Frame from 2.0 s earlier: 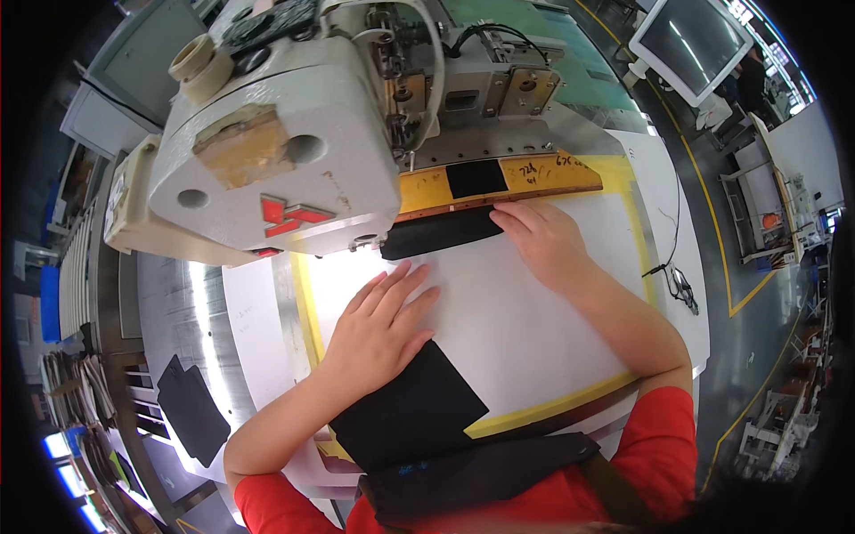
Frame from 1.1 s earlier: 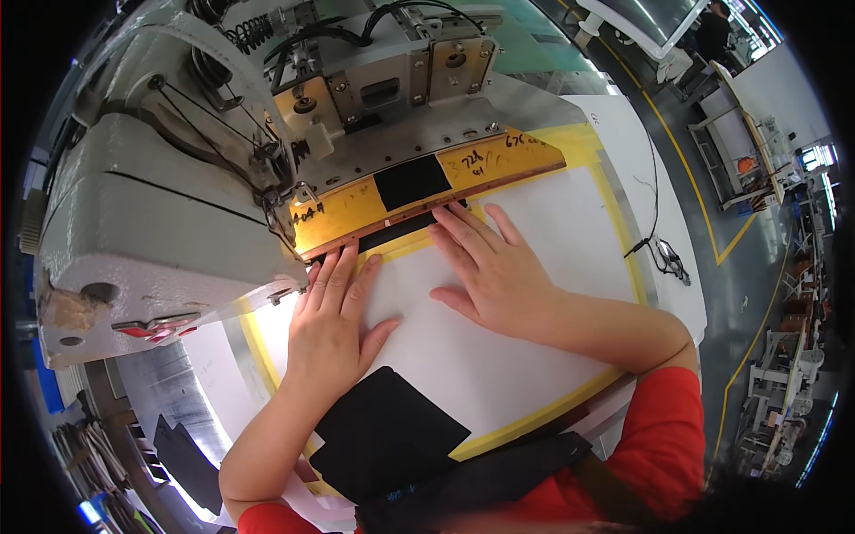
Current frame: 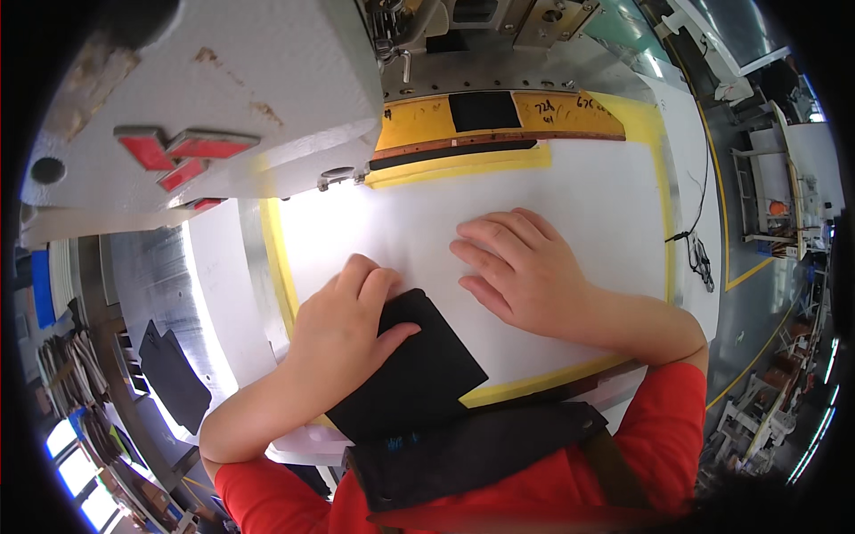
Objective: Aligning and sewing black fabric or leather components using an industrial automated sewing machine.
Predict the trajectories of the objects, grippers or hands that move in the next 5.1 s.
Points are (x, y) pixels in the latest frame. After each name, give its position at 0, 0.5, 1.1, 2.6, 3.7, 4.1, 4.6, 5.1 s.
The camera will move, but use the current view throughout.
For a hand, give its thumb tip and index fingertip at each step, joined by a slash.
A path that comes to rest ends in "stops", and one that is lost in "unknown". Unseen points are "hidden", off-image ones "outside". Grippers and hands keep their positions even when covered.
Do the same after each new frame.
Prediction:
notched black fabric panel: (414, 360) (443, 278) (459, 235) (442, 223) (449, 225) (447, 223) (436, 225) (425, 232)
left hand: (406, 317)/(394, 287) (378, 302)/(358, 298) (416, 249)/(403, 203) (417, 249)/(391, 183) (428, 259)/(402, 188) (427, 256)/(402, 185) (416, 256)/(391, 186) (403, 251)/(380, 188)
right hand: (476, 273)/(464, 232) (482, 235)/(474, 228) (405, 165)/(402, 152) (485, 221)/(475, 170) (478, 224)/(466, 172) unknown

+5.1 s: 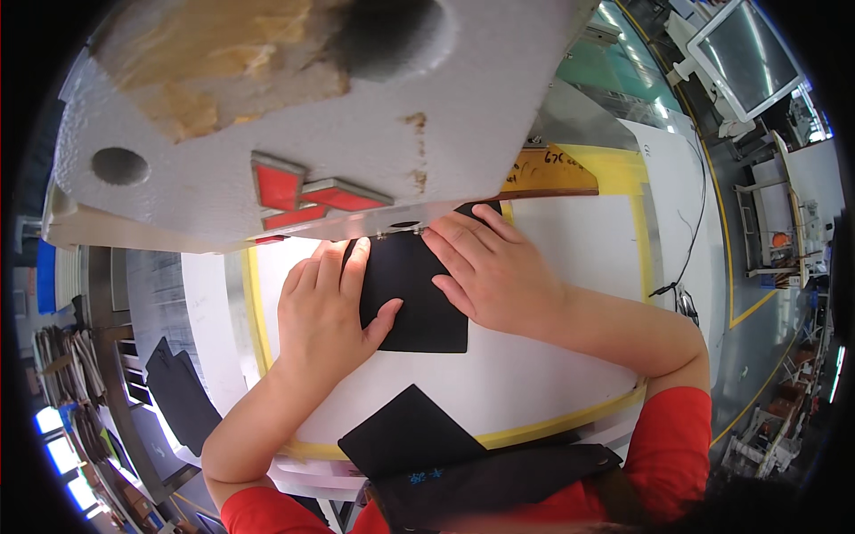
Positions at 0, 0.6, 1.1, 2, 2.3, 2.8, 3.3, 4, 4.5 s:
notched black fabric panel: (407, 284) (401, 295) (390, 286) (358, 269) (344, 269) (360, 284) (403, 266) (673, 278) (674, 387)
small black fabric piece: (182, 396) (182, 396) (182, 396) (182, 396) (182, 396) (185, 403) (243, 383) (340, 342) (325, 326)
left hand: (385, 302)/(364, 242) (370, 302)/(339, 250) (447, 313)/(438, 246) (461, 302)/(438, 240) (450, 306)/(426, 244) (207, 396)/(195, 412) (242, 373)/(235, 387) (305, 301)/(300, 290) (290, 276)/(288, 242)
right hand: (441, 280)/(430, 233) (456, 282)/(444, 233) (481, 286)/(472, 235) (491, 273)/(472, 228) (484, 278)/(460, 240) (421, 371)/(391, 319) (442, 308)/(408, 287) (758, 296)/(765, 285) (662, 396)/(665, 385)

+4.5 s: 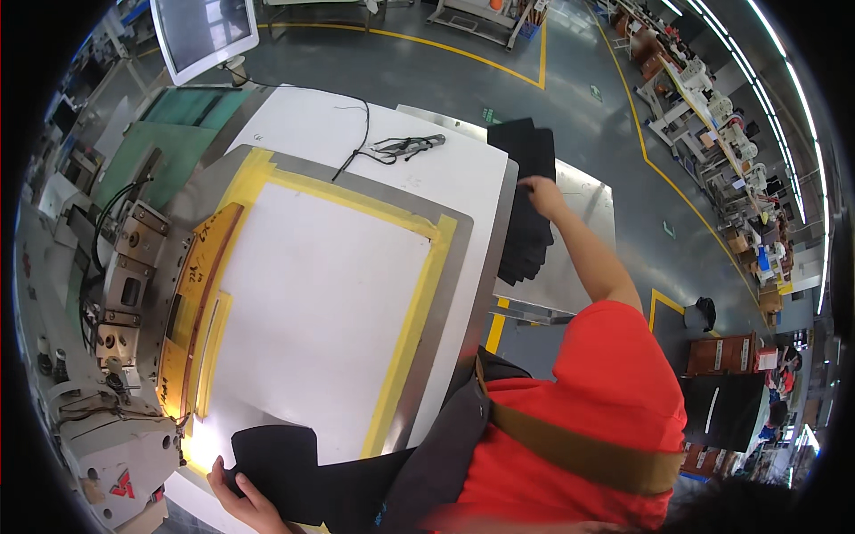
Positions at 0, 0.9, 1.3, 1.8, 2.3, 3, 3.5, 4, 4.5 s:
small black fabric piece: (278, 467) (238, 487) (203, 373) (201, 354) (183, 326) (182, 326) (181, 326) (184, 333) (179, 334)
left hand: (230, 468)/(210, 454) (210, 474)/(201, 479) (275, 432)/(241, 416) (273, 399)/(215, 380) (267, 397)/(212, 379) (270, 401)/(220, 385) (269, 401)/(220, 383) (268, 406)/(220, 390) (342, 483)/(323, 483)
right hand: (529, 190)/(520, 181) (271, 454)/(259, 460) (254, 335)/(222, 330) (268, 368)/(221, 338) (264, 358)/(219, 321) (272, 361)/(227, 328) (271, 356)/(226, 324) (273, 365)/(230, 333) (297, 415)/(256, 409)

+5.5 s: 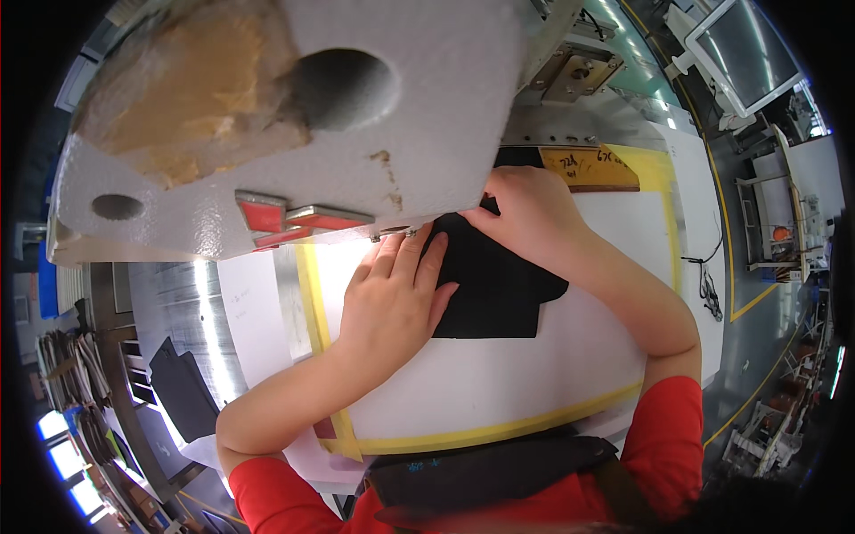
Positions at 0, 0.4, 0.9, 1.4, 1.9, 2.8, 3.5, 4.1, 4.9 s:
notched black fabric panel: (484, 278) (486, 271) (489, 265) (466, 262) (473, 269) (467, 267) (464, 270) (469, 272) (485, 275)
left hand: (446, 282)/(439, 236) (449, 287)/(440, 228) (440, 289)/(437, 229) (442, 294)/(431, 230) (454, 297)/(442, 233) (451, 297)/(438, 230) (445, 295)/(431, 230) (431, 290)/(426, 230) (454, 290)/(443, 236)
right hand: (461, 206)/(483, 202) (480, 201)/(512, 193) (535, 194)/(560, 187) (479, 273)/(486, 217) (486, 269)/(488, 215) (488, 268)/(489, 214) (484, 270)/(482, 216) (485, 269)/(482, 220) (528, 275)/(525, 225)

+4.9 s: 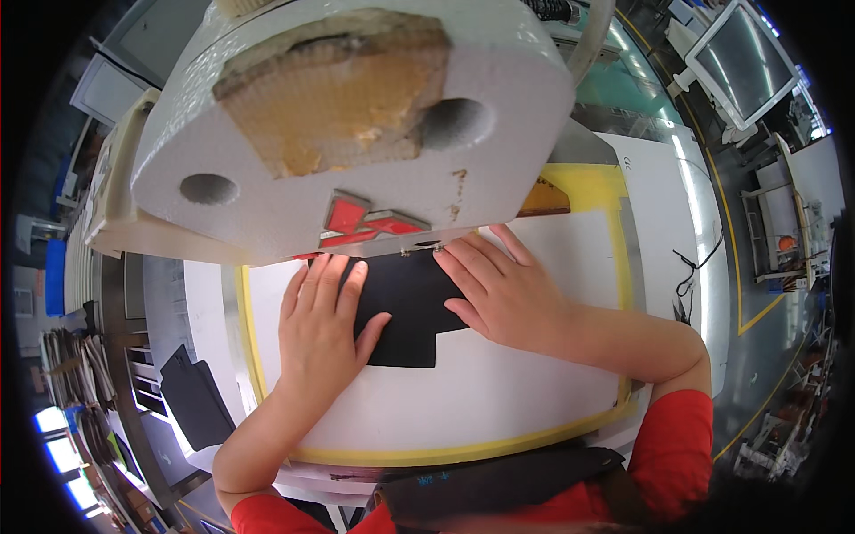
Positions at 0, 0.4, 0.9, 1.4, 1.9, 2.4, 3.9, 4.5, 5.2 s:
notched black fabric panel: (398, 302) (382, 300) (366, 300) (356, 298) (336, 282) (334, 271) (567, 244) (696, 395) hidden
stack of black fabric panels: hidden hidden hidden hidden hidden (270, 501) (318, 383) (285, 352) (381, 386)
left hand: (381, 314)/(365, 266) (431, 321)/(424, 262) (419, 320)/(413, 260) (408, 317)/(401, 260) (388, 332)/(371, 286) (176, 465)/(180, 467) (293, 438)/(295, 409) (273, 408)/(277, 360) (387, 429)/(383, 376)
right hand: (455, 302)/(446, 253) (461, 305)/(455, 254) (453, 303)/(442, 252) (439, 302)/(429, 253) (438, 324)/(412, 285) (377, 301)/(343, 293) (639, 256)/(641, 238) (699, 410)/(708, 403) (579, 433)/(554, 398)

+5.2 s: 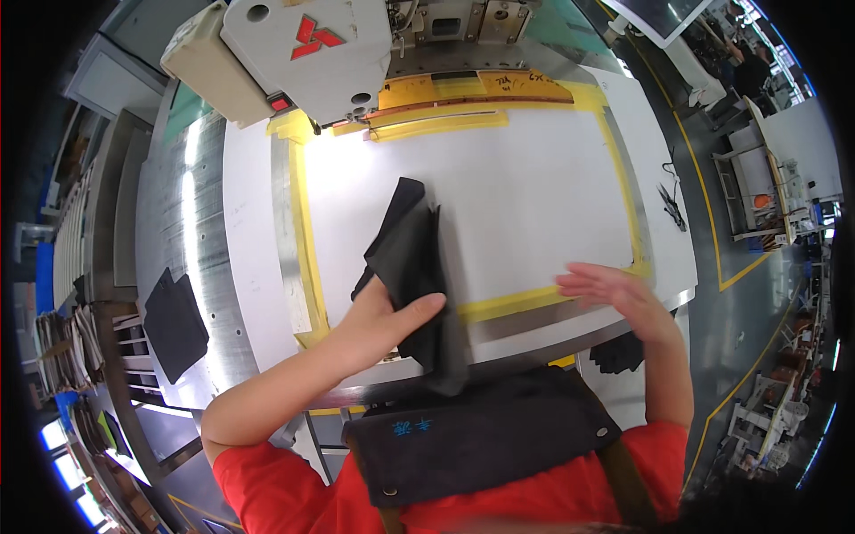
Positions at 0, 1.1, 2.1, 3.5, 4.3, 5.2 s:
stack of black fabric panels: (412, 274) (436, 295) stops
small black fabric piece: (175, 327) (173, 316) (268, 210) (436, 120) (461, 88) (459, 87)
left hand: (430, 295)/(416, 256) (200, 325)/(185, 336) (310, 198)/(311, 210) (434, 209)/(424, 146) (429, 193)/(416, 134) (428, 204)/(416, 148)
right hand: (611, 284)/(577, 272) (484, 175)/(486, 171) (363, 236)/(330, 221) (457, 182)/(460, 125) (458, 186)/(469, 129) (460, 186)/(474, 133)

